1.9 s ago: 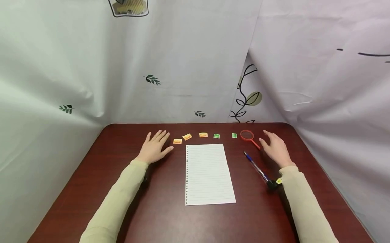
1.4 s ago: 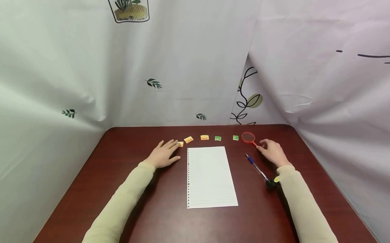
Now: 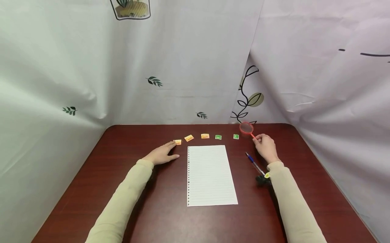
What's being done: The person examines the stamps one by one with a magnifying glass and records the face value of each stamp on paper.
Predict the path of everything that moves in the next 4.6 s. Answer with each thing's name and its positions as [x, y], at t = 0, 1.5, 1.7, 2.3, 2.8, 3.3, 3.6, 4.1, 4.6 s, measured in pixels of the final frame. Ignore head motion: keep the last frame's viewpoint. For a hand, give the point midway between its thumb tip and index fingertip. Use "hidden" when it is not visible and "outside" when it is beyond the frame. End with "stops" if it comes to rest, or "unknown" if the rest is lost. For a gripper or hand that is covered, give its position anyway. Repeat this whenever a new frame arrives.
red magnifying glass: [249, 130] [187, 135] [185, 138] [180, 140] [181, 141] [181, 141] [181, 141] [182, 142] [191, 137]
right hand: [254, 140] [191, 145] [189, 147] [186, 148] [186, 149] [186, 150] [186, 149] [187, 149] [196, 145]

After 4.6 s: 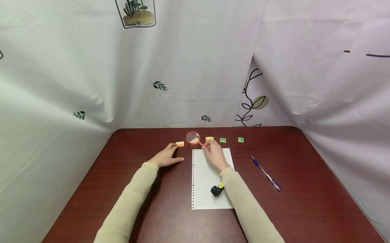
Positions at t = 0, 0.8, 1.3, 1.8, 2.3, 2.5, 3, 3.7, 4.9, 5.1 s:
red magnifying glass: [196, 140] [229, 134] [253, 132] [266, 138] [263, 141] stops
blue ballpoint pen: [266, 173] [266, 173] [266, 173] [266, 173] [266, 173] [266, 173] [266, 173] [266, 173] [260, 176] [253, 174]
left hand: [177, 153] [177, 153] [177, 154] [177, 153] [177, 153] [177, 153] [177, 153] [177, 152] [193, 167] [194, 168]
right hand: [201, 147] [235, 143] [261, 141] [274, 147] [270, 149] [269, 149] [268, 150] [268, 148] [255, 165] [254, 165]

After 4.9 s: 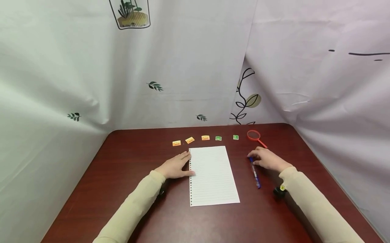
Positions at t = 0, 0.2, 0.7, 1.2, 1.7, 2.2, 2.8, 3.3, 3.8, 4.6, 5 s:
blue ballpoint pen: [255, 172] [248, 170] [239, 166] [239, 166] [238, 165] [237, 164] [232, 149] [232, 140] [234, 134] [223, 141] [218, 142]
white lined paper sheet: [213, 174] [213, 174] [219, 172] [223, 172] stops
left hand: [190, 165] [191, 167] [196, 165] [201, 164] stops
right hand: [250, 161] [249, 162] [249, 164] [250, 164] [250, 164] [250, 164] [243, 160] [237, 155] [228, 149] [209, 149] [205, 149]

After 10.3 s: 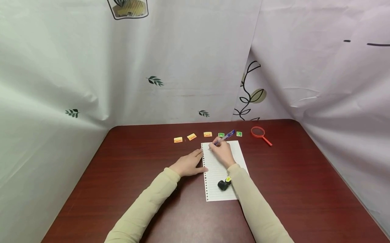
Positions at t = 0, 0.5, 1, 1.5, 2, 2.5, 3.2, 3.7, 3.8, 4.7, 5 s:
blue ballpoint pen: [223, 139] [222, 139] [223, 138] [225, 138] [225, 140] [224, 141] [240, 142] [252, 146] [254, 147] [263, 157] [262, 159]
right hand: [209, 146] [210, 147] [210, 146] [211, 144] [209, 142] [208, 142] [227, 140] [239, 144] [241, 145] [254, 150] [253, 151]

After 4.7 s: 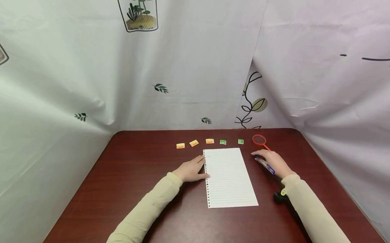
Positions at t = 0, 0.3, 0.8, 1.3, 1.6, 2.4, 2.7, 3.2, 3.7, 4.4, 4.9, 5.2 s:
blue ballpoint pen: [264, 164] [263, 165] [260, 167] [257, 168] [257, 168] [256, 169] [257, 169] [257, 168] [260, 169] stops
right hand: [255, 157] [254, 157] [255, 158] [254, 158] [254, 158] [254, 159] [254, 159] [254, 159] [258, 154] [270, 149] stops

